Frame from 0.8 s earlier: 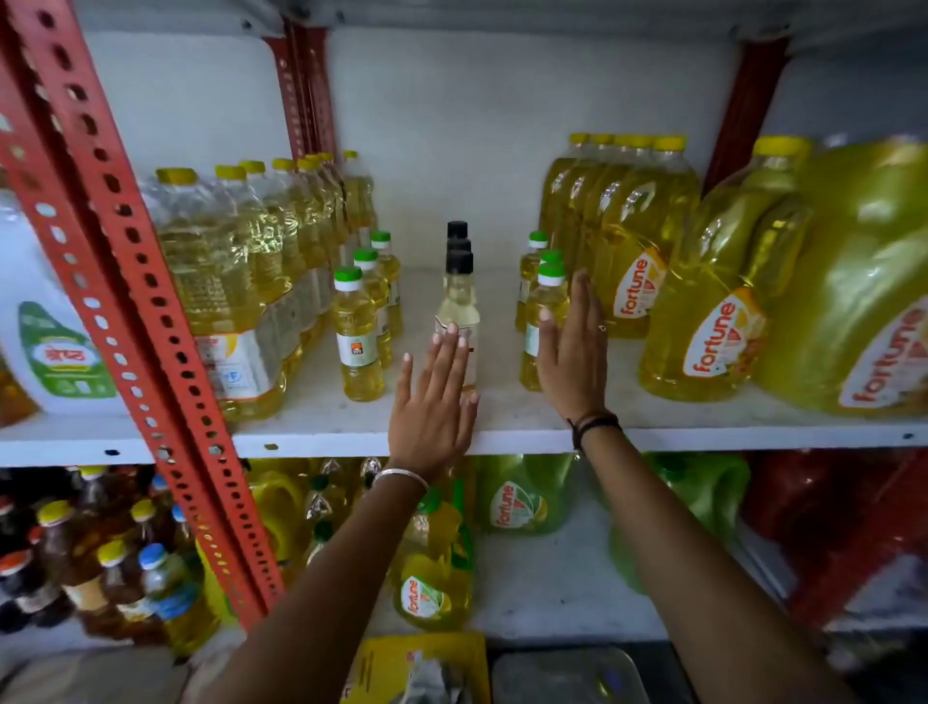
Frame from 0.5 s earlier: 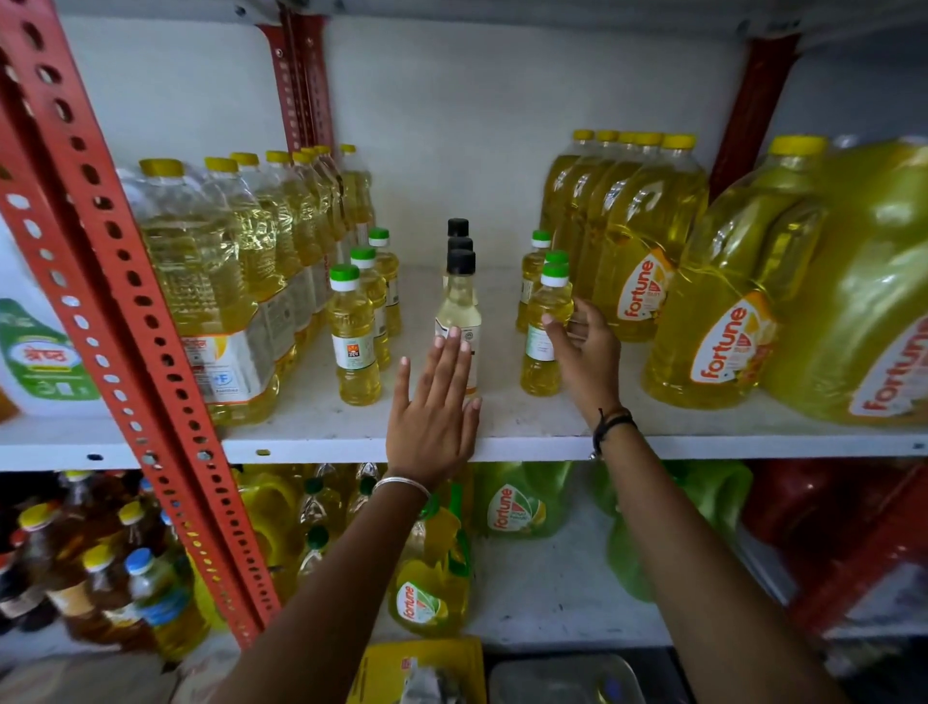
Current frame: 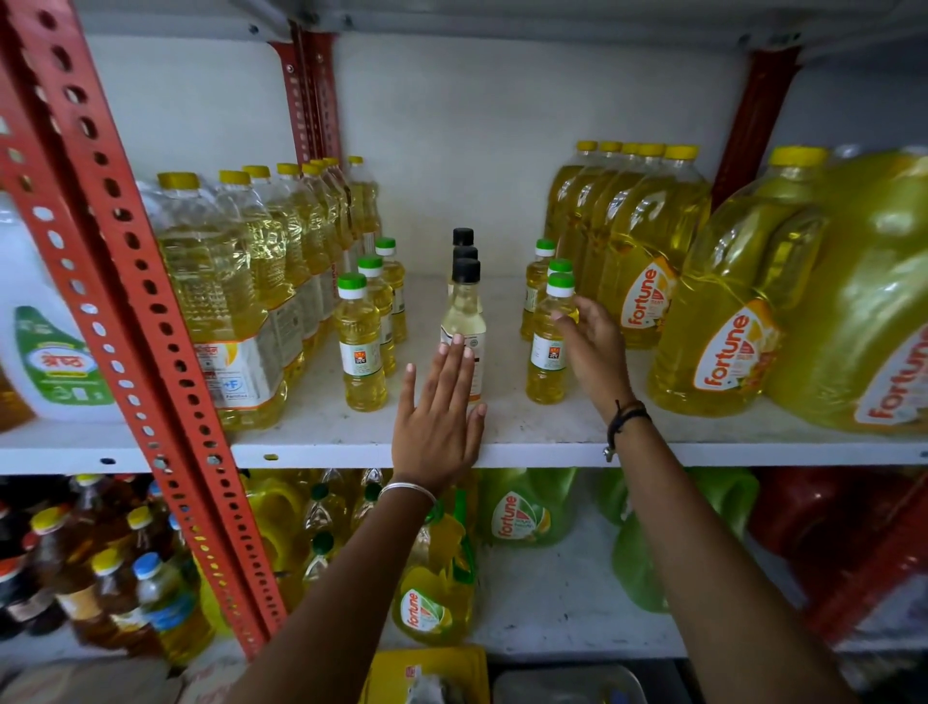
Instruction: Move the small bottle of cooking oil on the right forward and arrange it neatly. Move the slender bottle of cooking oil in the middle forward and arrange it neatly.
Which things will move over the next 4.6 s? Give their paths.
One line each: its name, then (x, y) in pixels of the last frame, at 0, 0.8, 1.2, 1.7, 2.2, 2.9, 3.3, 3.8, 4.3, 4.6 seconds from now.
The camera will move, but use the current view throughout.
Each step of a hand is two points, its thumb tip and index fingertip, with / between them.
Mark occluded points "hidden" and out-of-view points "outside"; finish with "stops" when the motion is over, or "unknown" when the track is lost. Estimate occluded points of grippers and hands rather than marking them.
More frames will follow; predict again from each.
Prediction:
small green-capped oil bottle: (551, 341) (557, 340) (571, 355) (582, 370) stops
slender black-capped oil bottle: (464, 324) (464, 324) (464, 324) (464, 324) (464, 324) (463, 338) (464, 340) (462, 340) (464, 351) (464, 363)
left hand: (479, 396)/(462, 344) (479, 399)/(462, 343) (479, 398)/(462, 342) (479, 399)/(462, 345) (476, 397)/(459, 343) (422, 400)/(405, 345) stops
right hand: (552, 315)/(563, 299) (546, 314)/(560, 297) (565, 324)/(579, 306) (576, 340)/(594, 319) (581, 337)/(618, 313) (467, 306)/(478, 275) (453, 307)/(478, 291) (452, 302)/(466, 297) (450, 313)/(472, 310) (452, 322)/(471, 318)

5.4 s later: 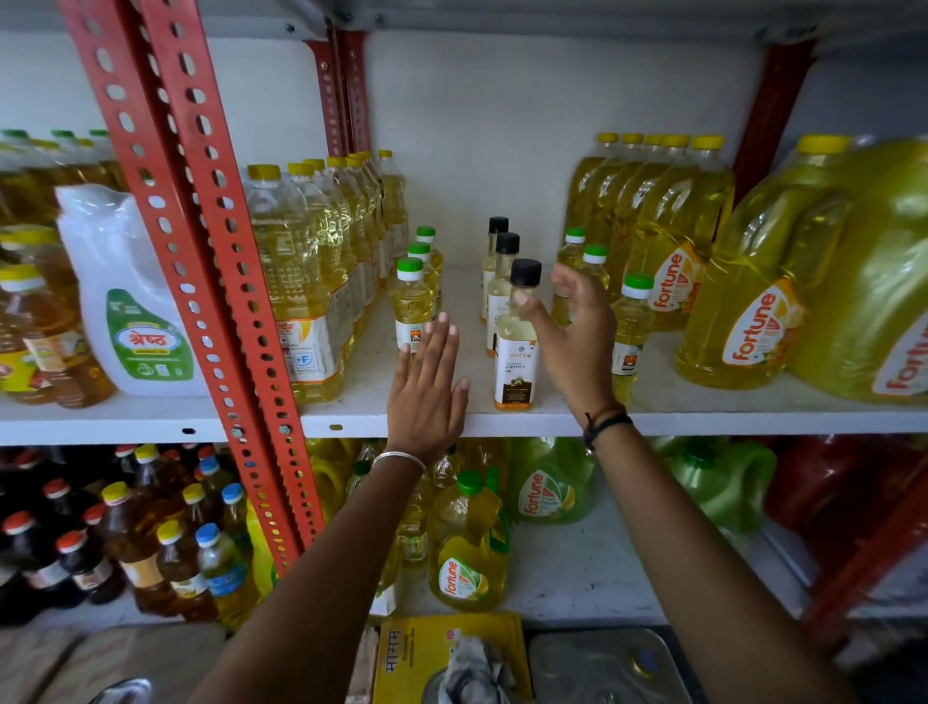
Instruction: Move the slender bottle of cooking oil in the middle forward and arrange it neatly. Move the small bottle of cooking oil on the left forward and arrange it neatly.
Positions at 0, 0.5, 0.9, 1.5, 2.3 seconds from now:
small green-capped oil bottle: (413, 318) (413, 318) (413, 326) (420, 329) (405, 346)
left hand: (462, 373)/(447, 323) (346, 366)/(321, 316) (347, 372)/(326, 321) stops
right hand: (521, 292)/(548, 272) (429, 293)/(436, 271) (400, 287)/(409, 270) (400, 284)/(412, 279) (383, 294)/(401, 287)

